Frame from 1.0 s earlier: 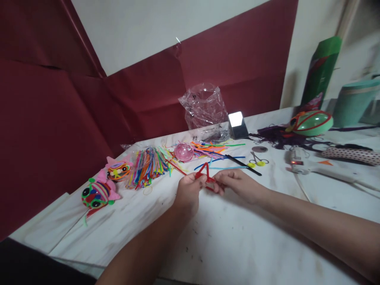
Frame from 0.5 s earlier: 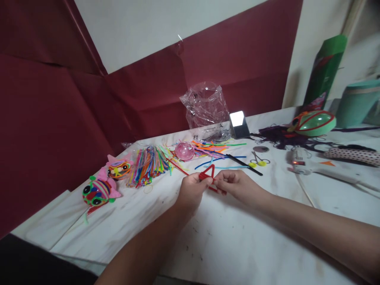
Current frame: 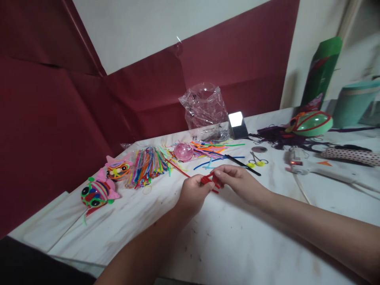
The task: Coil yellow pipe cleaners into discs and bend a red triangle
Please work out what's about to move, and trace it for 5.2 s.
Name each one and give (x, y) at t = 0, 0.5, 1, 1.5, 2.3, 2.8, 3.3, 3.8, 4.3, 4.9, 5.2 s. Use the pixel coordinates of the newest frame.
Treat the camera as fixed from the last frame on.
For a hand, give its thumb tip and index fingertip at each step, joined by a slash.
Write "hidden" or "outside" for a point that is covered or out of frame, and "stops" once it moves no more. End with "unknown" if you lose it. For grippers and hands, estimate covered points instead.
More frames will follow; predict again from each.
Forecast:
red pipe cleaner triangle: (210, 180) (211, 181) (204, 175) (208, 176) (207, 176) (209, 175) (210, 176) (206, 177) (208, 179) (210, 180) (208, 187)
left hand: (214, 185)/(214, 186) (214, 186)/(214, 189) (209, 177)/(208, 181) (211, 180)/(212, 182) (211, 180)/(211, 185) (212, 182)/(214, 184) (213, 180)/(212, 181) (206, 176)/(205, 181) (209, 181)/(209, 185) (205, 175)/(208, 182) (207, 175)/(207, 177)
right hand: (215, 172)/(216, 182) (217, 171)/(218, 184) (212, 179)/(211, 183) (213, 183)/(212, 182) (213, 179)/(211, 180) (214, 177)/(214, 182) (214, 177)/(217, 184) (213, 177)/(214, 185) (213, 182)/(216, 188) (215, 182)/(217, 188) (215, 189)/(218, 192)

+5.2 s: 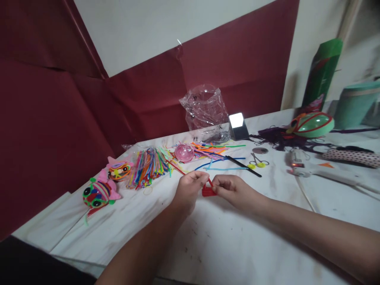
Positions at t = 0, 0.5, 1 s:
red pipe cleaner triangle: (208, 188) (209, 182) (209, 179)
right hand: (215, 190)/(218, 193) (217, 184)/(218, 189) (211, 182)/(214, 188)

